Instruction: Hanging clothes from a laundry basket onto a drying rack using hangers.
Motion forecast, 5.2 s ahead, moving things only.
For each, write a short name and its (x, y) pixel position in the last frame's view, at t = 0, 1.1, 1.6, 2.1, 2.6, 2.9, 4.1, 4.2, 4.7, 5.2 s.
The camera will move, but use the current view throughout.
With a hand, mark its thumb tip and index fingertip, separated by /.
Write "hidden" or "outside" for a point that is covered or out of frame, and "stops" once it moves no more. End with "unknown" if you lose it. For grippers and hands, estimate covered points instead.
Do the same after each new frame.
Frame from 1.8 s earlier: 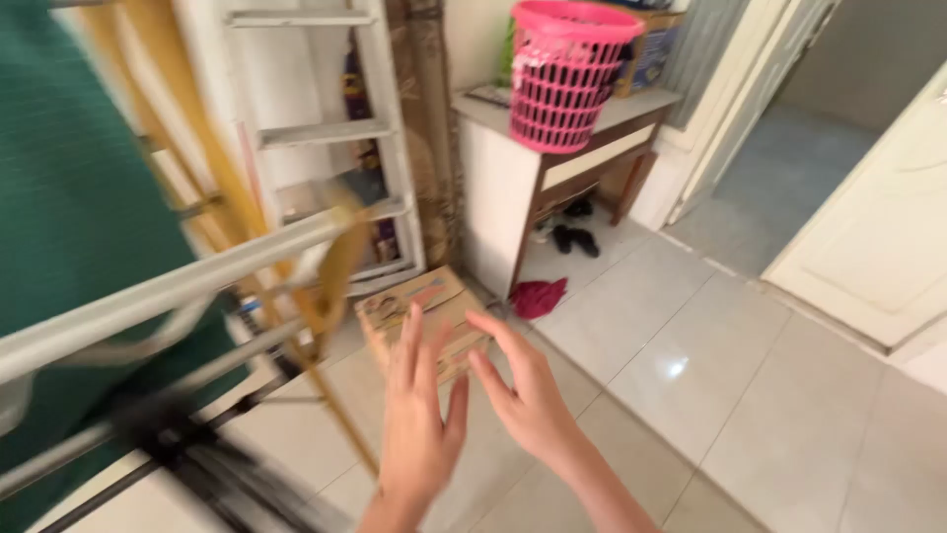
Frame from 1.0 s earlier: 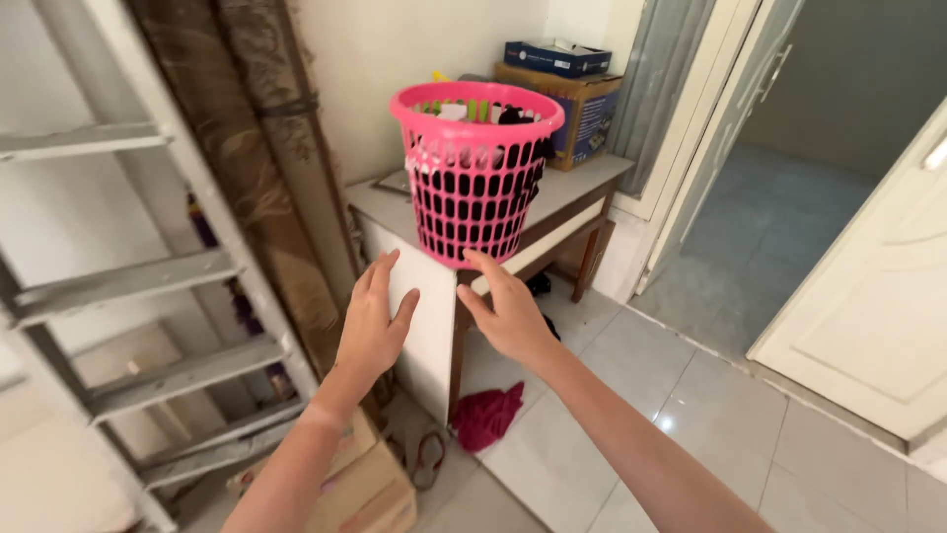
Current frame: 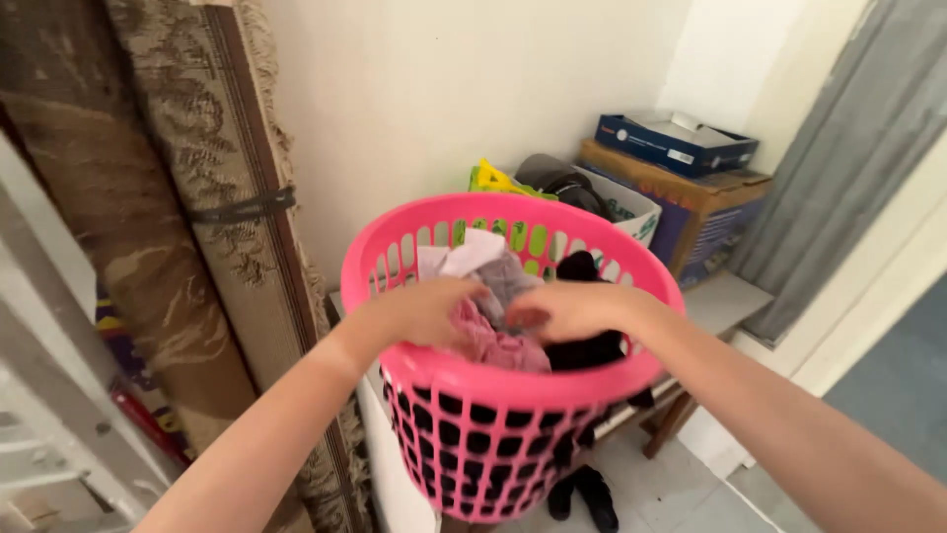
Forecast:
black T-shirt: (570, 355) (531, 225) (430, 168) (393, 133) outside hidden hidden hidden hidden hidden
left hand: (471, 354)/(486, 292) (497, 207)/(469, 194) (349, 97)/(353, 95) (163, 25)/(196, 9) unknown
right hand: (536, 342)/(510, 327) (508, 157)/(501, 152) (478, 168)/(464, 148) (451, 108)/(418, 124) (24, 250)/outside unknown

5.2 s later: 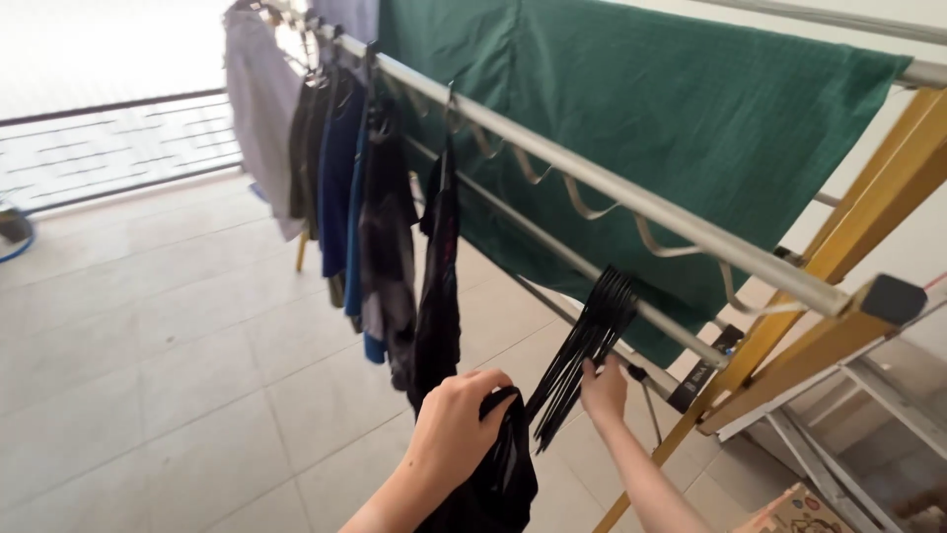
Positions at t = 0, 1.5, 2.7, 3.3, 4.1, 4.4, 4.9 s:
black T-shirt: (491, 477) (400, 360) (348, 357) (394, 354) (289, 368) (357, 370) (404, 359)
black plastic hanger: hidden (469, 415) (472, 434) (524, 496) (387, 378) (442, 357) (442, 299)
left hand: (511, 398)/(508, 389) (501, 298)/(506, 289) (489, 370)/(504, 355) (445, 277)/(461, 270) (431, 332)/(452, 280) (472, 314)/(475, 290) (445, 268)/(449, 244)
right hand: (586, 359)/(595, 362) (571, 521)/(584, 527) (549, 506)/(541, 517) outside (563, 491)/(556, 489) (478, 442)/(488, 440) (505, 479)/(526, 478)

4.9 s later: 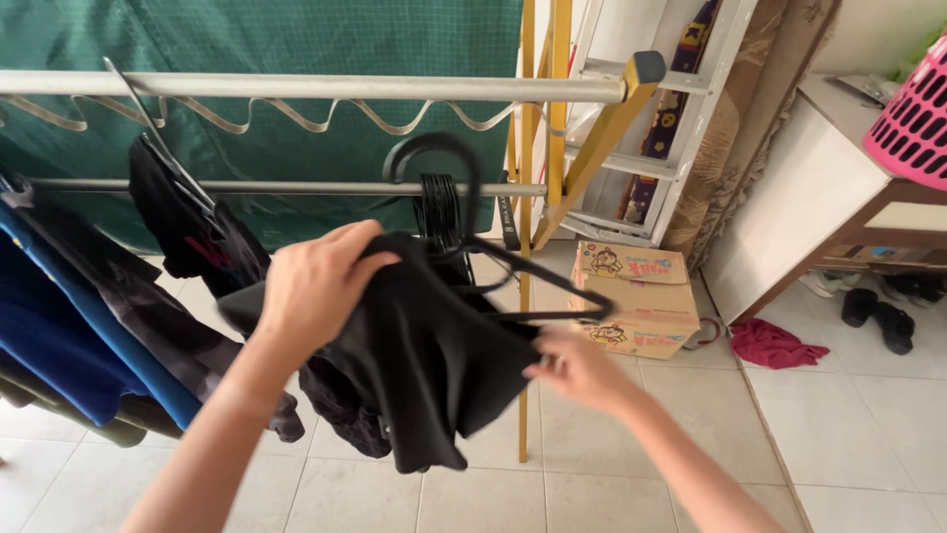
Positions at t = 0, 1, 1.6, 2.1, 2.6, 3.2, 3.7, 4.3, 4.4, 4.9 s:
black T-shirt: (422, 355) (498, 392) (513, 390) (330, 283) (312, 287) (331, 256) hidden hidden hidden hidden
black plastic hanger: (466, 259) (487, 296) (509, 270) (269, 148) (263, 163) (270, 137) hidden hidden hidden hidden
left hand: (394, 257)/(376, 236) (417, 292)/(403, 289) (358, 328)/(326, 279) (316, 344)/(278, 340) (334, 295)/(316, 295) (467, 224)/(463, 213) (823, 214)/(823, 182) outside outside outside
right hand: (528, 374)/(536, 360) (559, 325)/(582, 309) (612, 316)/(606, 320) (372, 200)/(374, 183) (343, 218)/(348, 218) (477, 218)/(476, 205) (889, 201)/(884, 193) outside outside outside

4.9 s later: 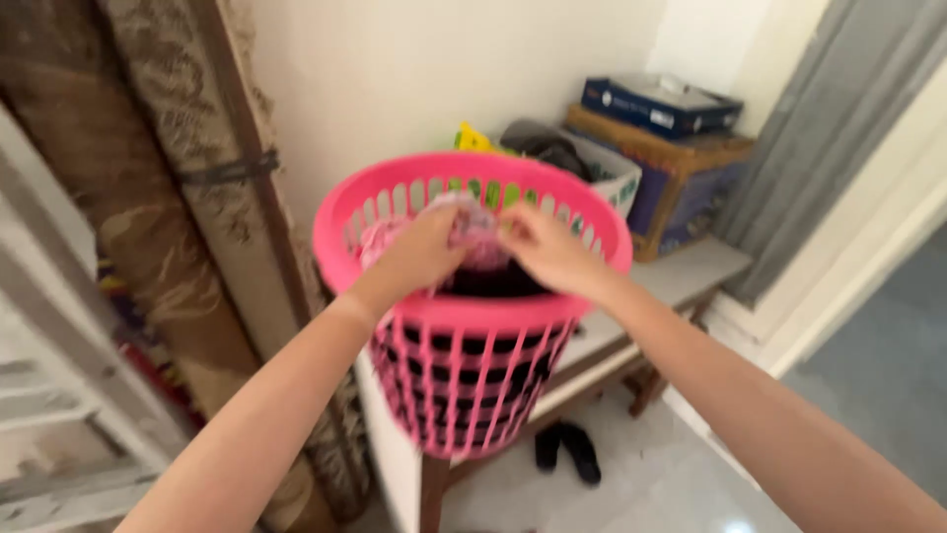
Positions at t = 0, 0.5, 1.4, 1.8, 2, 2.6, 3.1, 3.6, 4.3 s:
black trousers: (496, 281) (501, 326) (537, 143) (453, 176) (447, 182) (505, 118) (477, 108) (502, 100) (410, 64)
left hand: (474, 236)/(474, 206) (452, 287)/(455, 264) (522, 300)/(491, 265) (427, 138)/(433, 136) (397, 105)/(403, 94) (488, 205)/(468, 175) (393, 28)/(386, 14) (440, 81)/(394, 51) outside
right hand: (504, 223)/(503, 215) (509, 335)/(481, 320) (568, 73)/(569, 65) (505, 108)/(495, 107) (501, 295)/(490, 292) (500, 4)/(481, 12) (494, 30)/(472, 28) (545, 30)/(532, 10) outside

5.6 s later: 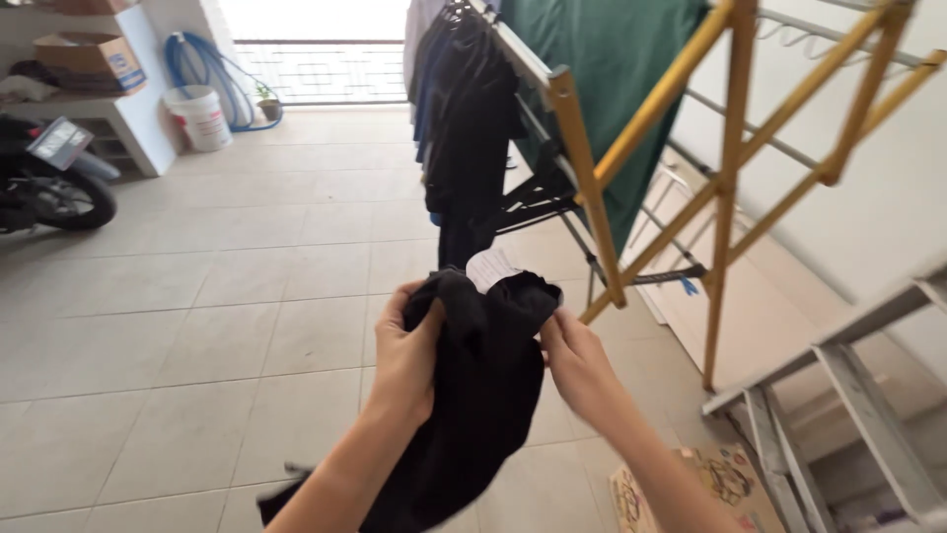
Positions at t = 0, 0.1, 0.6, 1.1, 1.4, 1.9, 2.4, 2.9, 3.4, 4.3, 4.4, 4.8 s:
black trousers: (466, 392) (457, 373) (384, 273) (370, 208) (399, 183) (421, 176) (439, 198) (435, 185) (415, 182) (370, 160) (383, 159) (395, 167)
black plastic hanger: hidden hidden hidden hidden hidden hidden hidden hidden (535, 174) (406, 324) (388, 346) (383, 325)
left hand: (443, 298)/(442, 283) (432, 281)/(429, 271) (362, 217)/(369, 218) (361, 154)/(371, 168) (357, 168)/(357, 154) (408, 190)/(417, 149) (434, 178)/(445, 188) (452, 163)/(458, 162) (440, 152)/(438, 158) (412, 151)/(416, 149) (422, 149)/(426, 147) (437, 149)/(441, 147)
right hand: (540, 335)/(542, 349) (522, 305)/(508, 295) (376, 228)/(382, 215) (422, 195)/(422, 192) (455, 134)/(439, 115) (437, 138)/(422, 135) (476, 162)/(479, 157) (514, 216)/(520, 226) (500, 196)/(501, 203) (331, 336)/(328, 342) (315, 361)/(313, 368) (321, 343)/(322, 351)

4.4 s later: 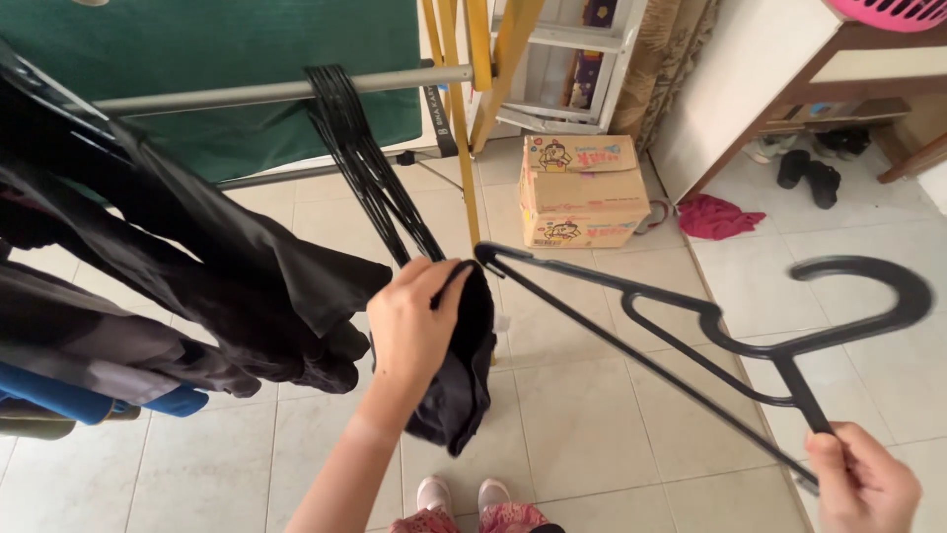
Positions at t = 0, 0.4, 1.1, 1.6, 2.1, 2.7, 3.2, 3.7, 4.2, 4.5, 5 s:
black trousers: (456, 363) (463, 342) (430, 335) (421, 341) (405, 351) (382, 345) (401, 347) (441, 363) (574, 366) (558, 296) (489, 224)
black plastic hanger: (732, 352) (724, 356) (551, 258) (552, 237) (523, 227) (397, 239) (395, 284) (443, 289) (615, 274) (604, 177) (474, 70)
left hand: (464, 270)/(456, 264) (452, 248)/(443, 242) (455, 235)/(414, 230) (454, 239)/(420, 242) (420, 234)/(391, 238) (295, 269)/(267, 273) (293, 299)/(269, 303) (333, 274)/(320, 295) (417, 225)/(444, 199) (418, 213)/(435, 188) (343, 194)/(291, 122)
right hand: (814, 433)/(808, 441) (833, 415)/(828, 415) (623, 293)/(631, 312) (410, 345)/(416, 309) (401, 364)/(405, 318) (490, 310)/(496, 295) (538, 300)/(546, 284) (532, 320)/(533, 312) (718, 307)/(714, 302) (717, 232)/(707, 225) (559, 99)/(577, 124)

